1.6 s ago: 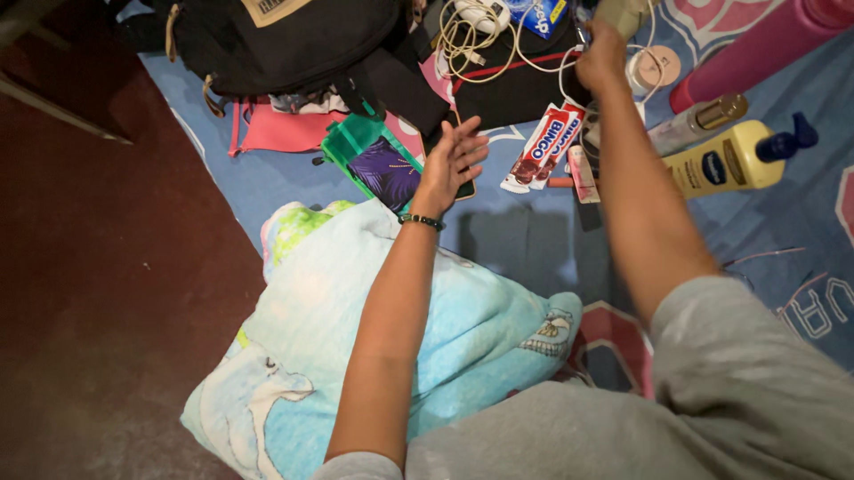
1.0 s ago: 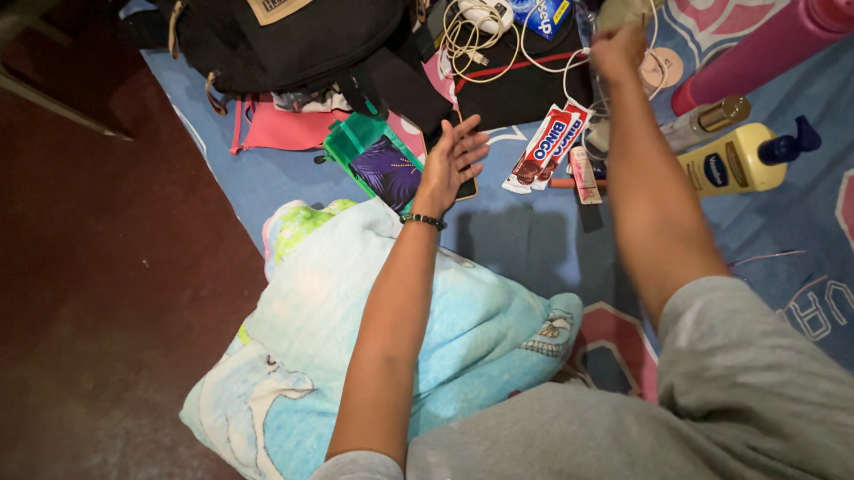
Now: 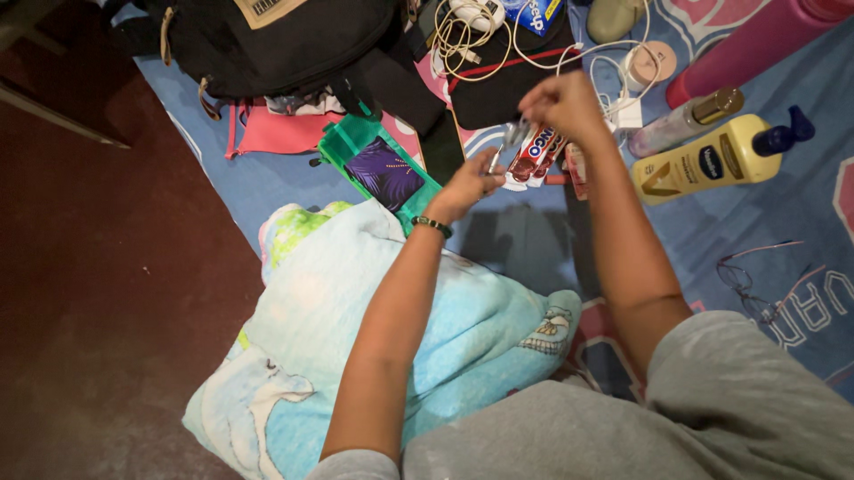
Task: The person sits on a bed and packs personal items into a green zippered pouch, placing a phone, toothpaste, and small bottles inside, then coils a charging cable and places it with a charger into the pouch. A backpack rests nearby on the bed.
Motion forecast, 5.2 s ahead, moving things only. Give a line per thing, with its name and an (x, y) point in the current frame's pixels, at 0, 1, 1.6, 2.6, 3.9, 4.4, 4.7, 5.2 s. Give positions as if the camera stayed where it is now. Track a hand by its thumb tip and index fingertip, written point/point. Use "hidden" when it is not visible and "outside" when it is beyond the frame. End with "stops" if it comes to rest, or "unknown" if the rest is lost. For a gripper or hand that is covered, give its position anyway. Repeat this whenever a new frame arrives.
clear pen with black grip: (502, 149) (481, 176) stops
red pen: hidden outside hidden outside (492, 195) (519, 195) (540, 195) (575, 196)
black marker: hidden hidden outside outside (476, 154) (491, 134) (495, 133) (595, 134)
black phone with gold edge: (444, 149) (444, 149) (444, 149) (444, 149) (444, 149) (444, 149) (439, 133) (440, 138)
left hand: (503, 175)/(498, 146) (479, 151)/(484, 130) (474, 148)/(479, 128) (469, 144)/(472, 125) (487, 173)/(471, 150) (495, 160)/(502, 167) (476, 172)/(460, 147) (472, 183)/(454, 145)
right hand: (533, 111)/(526, 103) (540, 4)/outside (503, 3)/outside (499, 5)/outside (493, 172)/(497, 148) (491, 179)/(492, 144) (490, 166)/(487, 140) (573, 153)/(590, 124)

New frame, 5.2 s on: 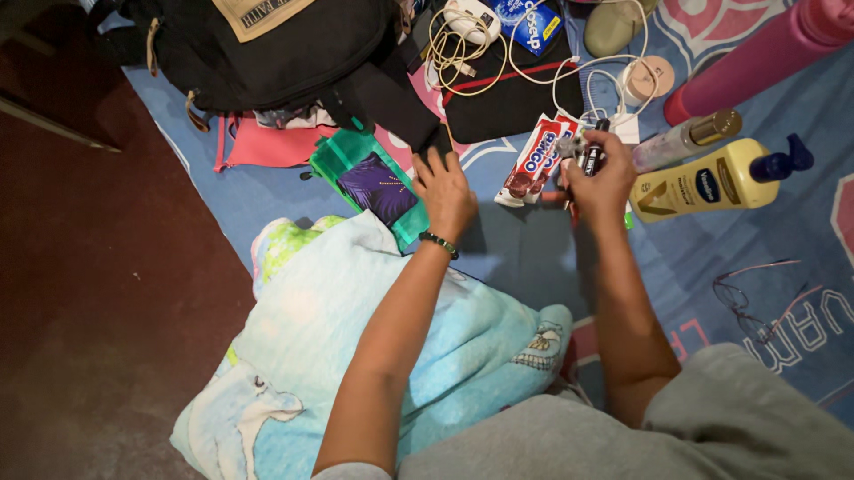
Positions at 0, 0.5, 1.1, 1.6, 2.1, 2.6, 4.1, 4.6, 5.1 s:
red pen: (572, 207) (575, 207) (532, 207) (499, 206) (498, 186) stops
black marker: (594, 148) (594, 146) (579, 123) (508, 189) (514, 160) stops
black phone with gold edge: (436, 147) (454, 159) (495, 171) (494, 155) (491, 112) (493, 69) (524, 70) stops
left hand: (469, 193)/(451, 154) (484, 202)/(475, 166) (498, 204)/(479, 153) (496, 178)/(468, 150) (490, 153)/(448, 121) (471, 145)/(430, 126) (505, 204)/(463, 144) (507, 214)/(464, 149) (509, 217)/(466, 152)
right hand: (570, 164)/(587, 135) (578, 159)/(592, 129) (568, 137)/(572, 106) (520, 160)/(524, 145) (509, 109)/(512, 103) (524, 41)/(529, 37) unknown

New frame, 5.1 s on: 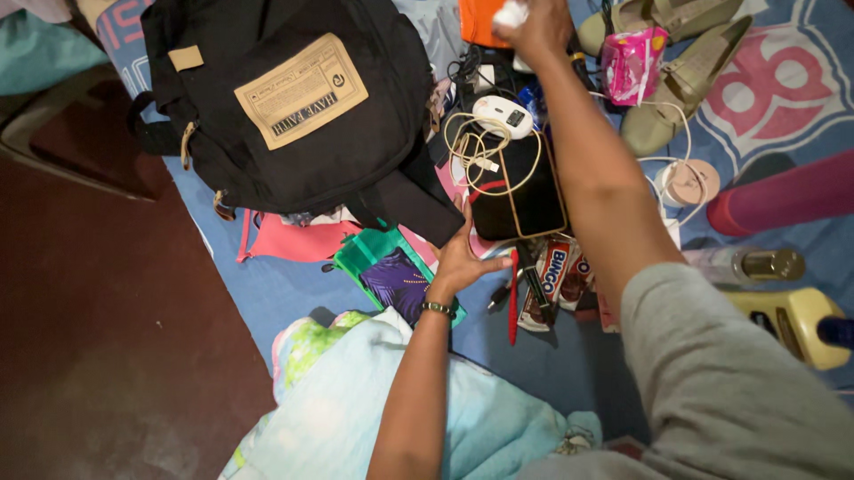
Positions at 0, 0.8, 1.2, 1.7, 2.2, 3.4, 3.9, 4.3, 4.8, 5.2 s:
red pen: (514, 296) (514, 296) (514, 296) (514, 296) (514, 296) (514, 296) (514, 296) (506, 275) (515, 275) (501, 283)
small white jar with pink label: (508, 16) (503, 206) (525, 189) (574, 221) (588, 201) (579, 207) stops
white roll-on deodorant: hidden (527, 242) (576, 219) (636, 234) (617, 222) hidden (621, 222) stops
blue Closeup toothpaste sachet: (530, 104) (530, 104) (530, 104) (530, 104) (530, 104) (529, 76) (553, 183) (565, 253) (533, 290) (533, 290)
left hand: (511, 264)/(465, 197) (483, 178)/(486, 157) (505, 154)/(505, 134) (563, 206)/(554, 173) (576, 202)/(565, 168) (434, 182)/(434, 164) (465, 188)/(469, 177) (483, 211)/(484, 209) (500, 211)/(499, 204) (492, 213)/(484, 204)
right hand: (498, 30)/(521, 0) (478, 212)/(501, 151) (571, 154)/(566, 142) (613, 202)/(629, 178) (600, 180)/(603, 163) (549, 59)/(560, 57) (559, 161)/(577, 140) (558, 223)/(561, 201) (583, 189)/(579, 183) (584, 83)/(593, 76)

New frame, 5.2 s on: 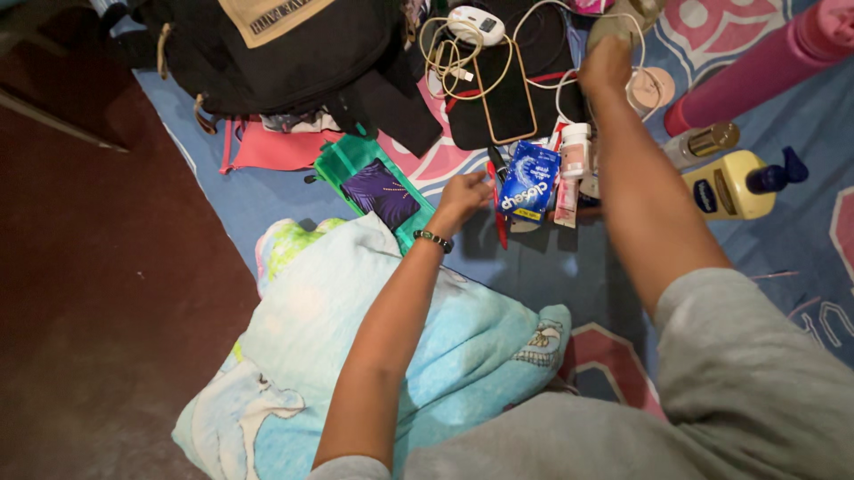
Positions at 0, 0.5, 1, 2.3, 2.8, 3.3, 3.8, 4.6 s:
red pen: (498, 205) (494, 225) stops
lavender comb: hidden hidden (584, 48) (493, 106) (511, 179) (548, 184) stops
pink sanitary pad pack: (591, 5) (591, 5) (591, 5) (591, 5) (591, 5) (591, 5) (549, 4) (512, 144)
left hand: (493, 182)/(486, 175) (494, 183)/(486, 172) (489, 182)/(482, 169) (483, 166)/(485, 146) (518, 198)/(517, 196) (465, 154)/(465, 143) (454, 146)/(464, 137) (480, 152)/(480, 127)
right hand: (589, 60)/(598, 54) (583, 62)/(615, 45) (585, 42)/(631, 14) (552, 147)/(548, 143) (524, 167)/(524, 146) (570, 48)/(586, 17) (585, 3)/outside (534, 138)/(543, 98)

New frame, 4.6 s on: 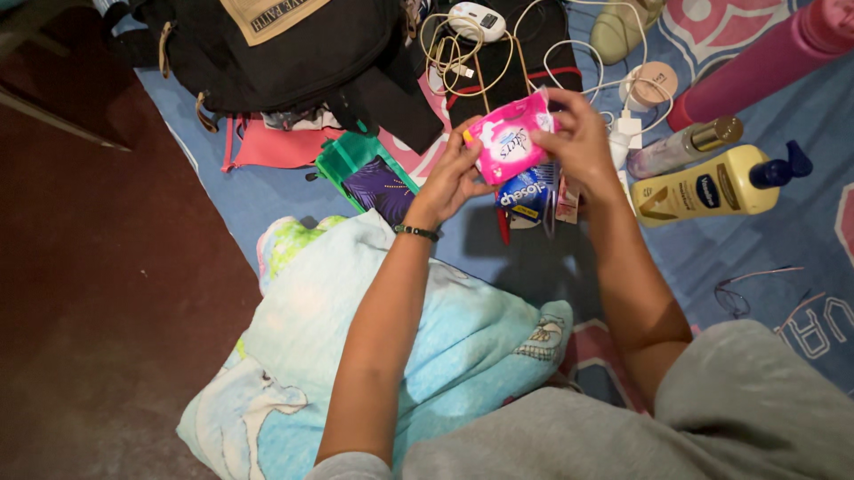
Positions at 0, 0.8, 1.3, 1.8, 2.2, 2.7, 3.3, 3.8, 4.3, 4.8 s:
pink sanitary pad pack: (512, 137) (590, 93) (617, 97) stops
round peach powder compact: (651, 84) hidden hidden hidden hidden hidden (558, 168) (543, 178) stops
white charger with cream cable: (468, 40) (468, 40) (468, 40) (468, 40) (468, 40) (468, 40) (468, 40) (468, 40) (449, 49) (418, 126)
left hand: (481, 148)/(481, 123) (500, 173)/(492, 139) (481, 159)/(476, 138) (476, 157)/(472, 137) (475, 156)/(471, 138) (472, 156)/(468, 138) (469, 155)/(466, 138) (442, 122)/(442, 107) (401, 124)/(400, 115) (409, 122)/(417, 113)
right hand: (534, 134)/(543, 94) (604, 104)/(614, 70) (655, 82)/(652, 75) (652, 65)/(662, 52) (637, 74)/(650, 62) unknown

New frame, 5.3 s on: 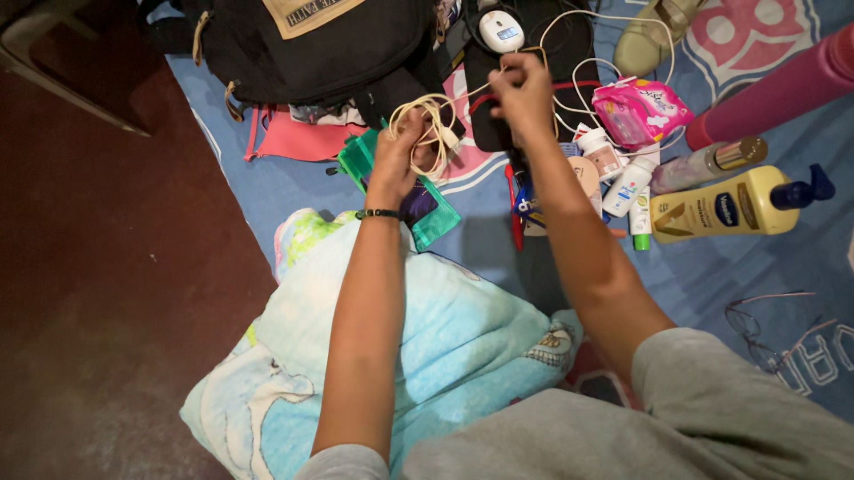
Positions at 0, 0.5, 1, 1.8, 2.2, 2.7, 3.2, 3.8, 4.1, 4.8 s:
white charger with cream cable: (431, 128) (445, 113) (438, 139) (475, 136) (487, 125) (469, 137) (433, 111) (453, 112) (462, 109) (461, 106)
left hand: (414, 111)/(432, 111) (420, 110)/(426, 92) (442, 137)/(439, 125) (459, 176)/(472, 143) (445, 144)/(440, 105) (486, 165)/(470, 119) (424, 119)/(420, 86) (444, 131)/(437, 91) (437, 122)/(439, 108) (420, 108)/(434, 101)
right hand: (493, 75)/(498, 64) (461, 115)/(464, 89) (463, 137)/(462, 132) (507, 56)/(505, 46) (528, 25)/(516, 7) (480, 64)/outside (492, 100)/(480, 76) (446, 138)/(452, 76) (469, 93)/(469, 77) (467, 151)/(473, 74)

